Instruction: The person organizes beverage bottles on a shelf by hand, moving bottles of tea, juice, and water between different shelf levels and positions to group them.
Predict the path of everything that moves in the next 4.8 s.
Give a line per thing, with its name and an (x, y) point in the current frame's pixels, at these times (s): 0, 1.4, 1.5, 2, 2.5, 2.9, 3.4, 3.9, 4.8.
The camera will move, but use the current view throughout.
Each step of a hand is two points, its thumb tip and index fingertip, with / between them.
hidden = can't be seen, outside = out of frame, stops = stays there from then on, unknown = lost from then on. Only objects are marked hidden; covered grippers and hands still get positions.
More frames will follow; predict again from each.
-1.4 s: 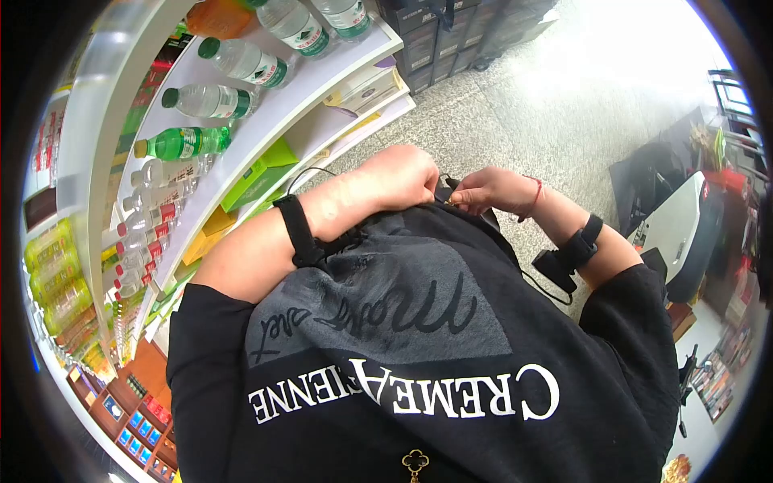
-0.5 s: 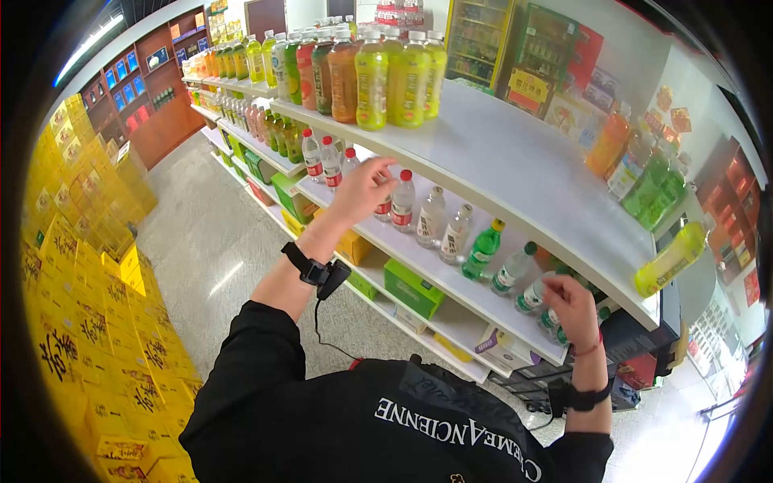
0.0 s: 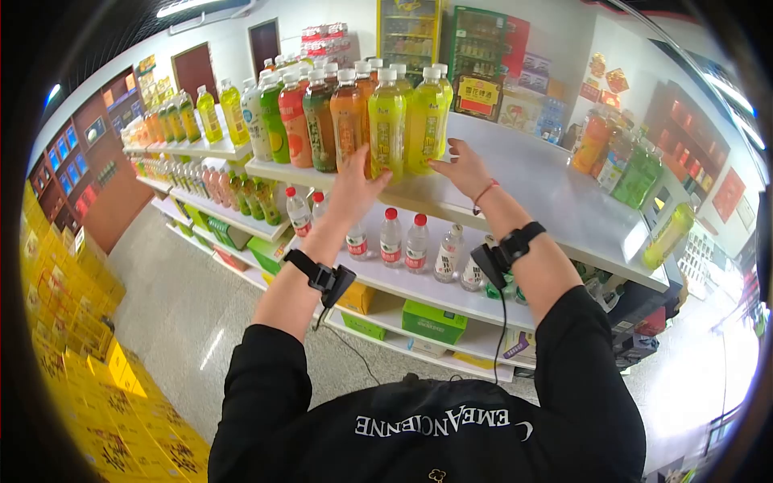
yellow drink bottle: (424, 124) (641, 214) (647, 217) (652, 218) (651, 215) (651, 217) (663, 225) stops
yellow drink bottle: (386, 127) (412, 124) (415, 125) (575, 177) (632, 203) (634, 206) (636, 208) (646, 210) (644, 211)
left hand: (387, 174)/(363, 146) (407, 163)/(376, 139) (409, 163)/(377, 140) (566, 213)/(554, 186) (625, 237)/(613, 207) (626, 240)/(618, 212) (629, 241)/(622, 220) (637, 245)/(632, 225) (638, 241)/(631, 220)
right hand: (430, 165)/(450, 140) (623, 241)/(632, 232) (629, 244)/(639, 236) (634, 244)/(645, 232) (633, 244)/(646, 229) (636, 246)/(652, 235) (656, 259)/(671, 241) (660, 258)/(674, 244) (669, 261)/(684, 251)

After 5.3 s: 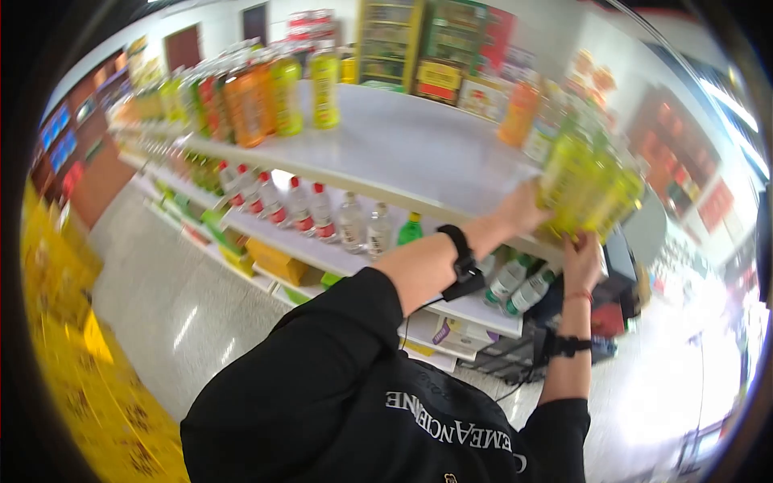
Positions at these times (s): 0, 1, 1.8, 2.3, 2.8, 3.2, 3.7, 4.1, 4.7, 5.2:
yellow drink bottle: (324, 85) (324, 85) (332, 80) (332, 100) (474, 137) (516, 156) (520, 153) (529, 156) stops
yellow drink bottle: (286, 93) (286, 93) (290, 85) (299, 91) (296, 93) (295, 97) (318, 102) (438, 130) (493, 146) (495, 147)
left hand: (555, 213)/(551, 185) (295, 121)/(275, 106) (292, 125)/(272, 105) (296, 122)/(288, 106) (299, 121)/(296, 114) (300, 123)/(296, 116) (320, 129)/(317, 121) (435, 169)/(427, 152) (487, 188)/(478, 162) (485, 188)/(481, 157)
right hand: (566, 236)/(577, 234) (368, 150)/(380, 132) (317, 107)/(330, 98) (321, 127)/(333, 114) (456, 163)/(475, 148) (492, 180)/(524, 169) (488, 196)/(527, 188) (496, 196)/(532, 193) (502, 199)/(536, 192) (501, 201)/(534, 194)

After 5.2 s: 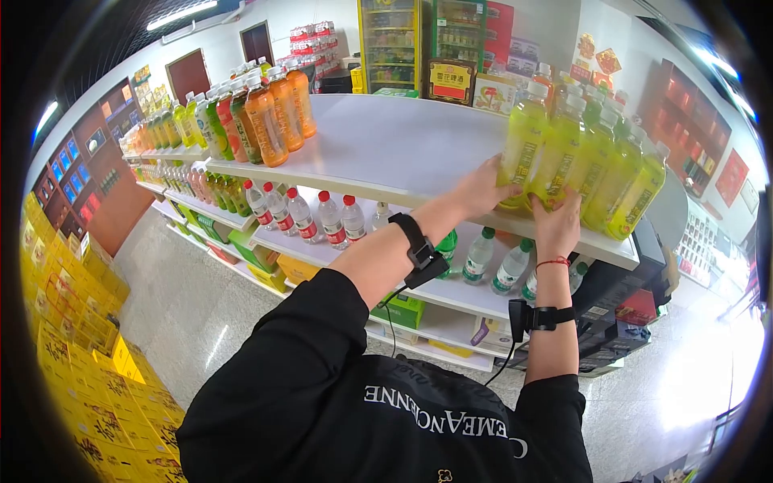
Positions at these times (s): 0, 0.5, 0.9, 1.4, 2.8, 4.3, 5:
orange drink bottle: (285, 111) (285, 111) (285, 111) (285, 111) (363, 119) (454, 129) (477, 137)
orange drink bottle: (266, 123) (266, 123) (266, 123) (265, 122) (270, 109) (370, 119) (432, 125)
left hand: (518, 188)/(510, 157) (519, 192)/(500, 156) (483, 183)/(475, 147) (265, 158)/(245, 146) (277, 140)/(259, 116) (376, 153)/(366, 139) (432, 161)/(424, 147)
right hand: (533, 199)/(565, 190) (535, 196)/(565, 189) (540, 199)/(567, 191) (572, 199)/(583, 195) (336, 156)/(366, 145) (431, 172)/(465, 172) (457, 187)/(488, 178)

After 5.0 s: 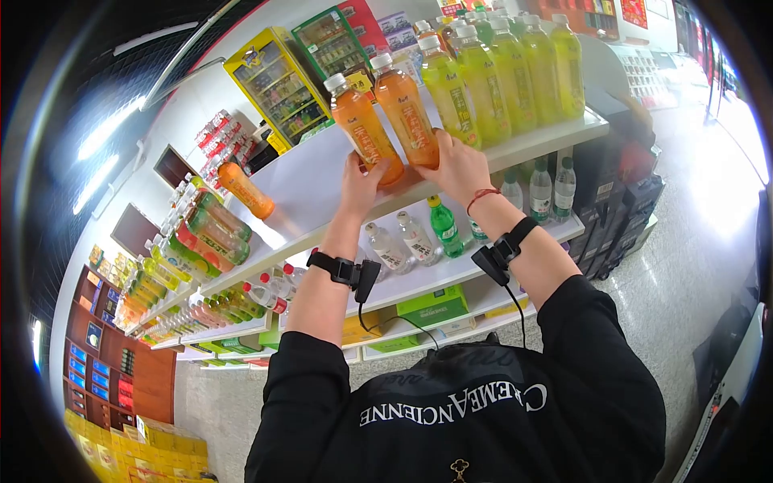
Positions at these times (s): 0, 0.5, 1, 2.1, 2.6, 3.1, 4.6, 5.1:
orange drink bottle: (245, 190) (245, 190) (245, 190) (245, 190) (245, 190) (249, 187) (333, 145) (338, 145)
green-label jasmine tea bottle: (217, 237) (217, 237) (217, 237) (211, 229) (211, 228) (210, 227) (261, 194) (310, 156)
left hand: (385, 160)/(371, 155) (388, 164)/(374, 155) (393, 165)/(378, 151) (233, 249)/(206, 250) (236, 254)/(206, 251) (235, 254)/(208, 251) (286, 222)/(258, 210) (337, 195)/(307, 175)
right hand: (420, 167)/(440, 142) (422, 167)/(440, 140) (424, 164)/(442, 139) (391, 159)/(394, 151) (252, 206)/(268, 178) (259, 216)/(273, 193) (348, 189)/(366, 162) (354, 190)/(370, 162)

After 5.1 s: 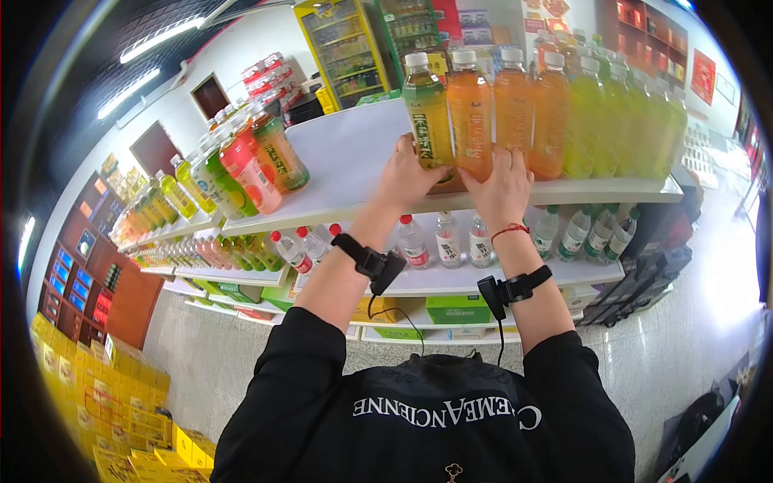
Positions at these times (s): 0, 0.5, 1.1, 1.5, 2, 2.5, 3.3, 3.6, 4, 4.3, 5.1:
green-label jasmine tea bottle: (279, 150) (279, 150) (279, 150) (279, 150) (279, 150) (275, 144) (364, 134) (371, 132) (372, 130) (379, 128) (389, 127)
pink peach drink bottle: (250, 173) (250, 173) (250, 173) (250, 173) (249, 167) (253, 164) (250, 167) (250, 169) (283, 158) (335, 139) (354, 131)
left hand: (446, 169)/(415, 136) (450, 171)/(413, 139) (447, 168)/(414, 138) (287, 178)/(257, 170) (267, 202)/(240, 194) (266, 204)/(247, 191) (270, 200)/(248, 194) (271, 199)/(248, 194) (306, 193)/(285, 181) (355, 184)/(328, 160) (372, 184)/(345, 159)
right hand: (467, 171)/(496, 149) (469, 171)/(498, 147) (474, 176)/(496, 154) (476, 177)/(494, 159) (369, 181)/(370, 165) (277, 179)/(304, 160) (363, 178)/(394, 155) (371, 177)/(403, 151) (376, 178)/(402, 152) (381, 177)/(410, 150) (389, 180)/(412, 145)

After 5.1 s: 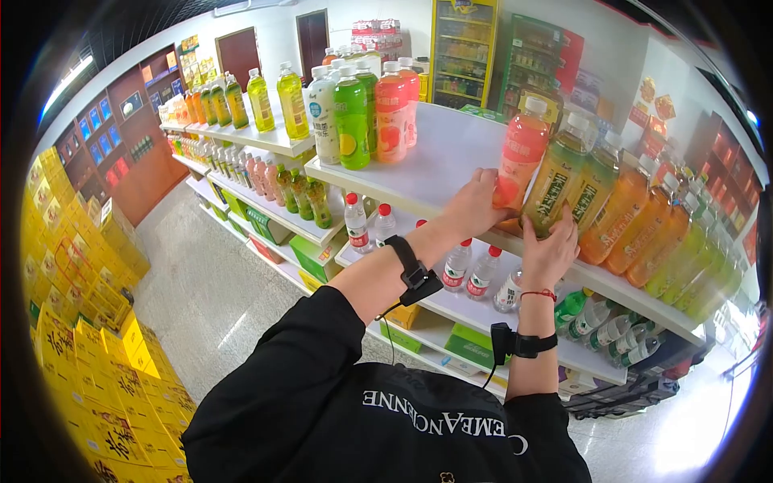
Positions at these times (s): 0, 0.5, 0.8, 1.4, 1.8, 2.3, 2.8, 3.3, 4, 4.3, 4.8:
pink peach drink bottle: (390, 115) (390, 115) (390, 115) (406, 114) (461, 142) (458, 141) (461, 140) (466, 142) (475, 147) stops
pink peach drink bottle: (408, 103) (408, 103) (408, 103) (408, 103) (408, 103) (408, 103) (405, 95) (424, 117) (439, 135) (441, 134) (446, 137)
left hand: (512, 215)/(495, 175) (414, 175)/(408, 144) (353, 148)/(349, 124) (353, 143)/(358, 121) (409, 101)/(408, 72) (432, 76)/(402, 48) (419, 105)/(385, 86) (434, 128)/(412, 96) (445, 148)/(423, 111) (425, 173)/(420, 139) (428, 172)/(425, 143)
right hand: (527, 221)/(566, 203) (538, 227)/(558, 218) (413, 170)/(425, 149) (388, 153)/(418, 147) (435, 179)/(469, 173) (439, 193)/(473, 177) (443, 195)/(471, 184) (448, 194)/(476, 183) (456, 195)/(483, 184) stops

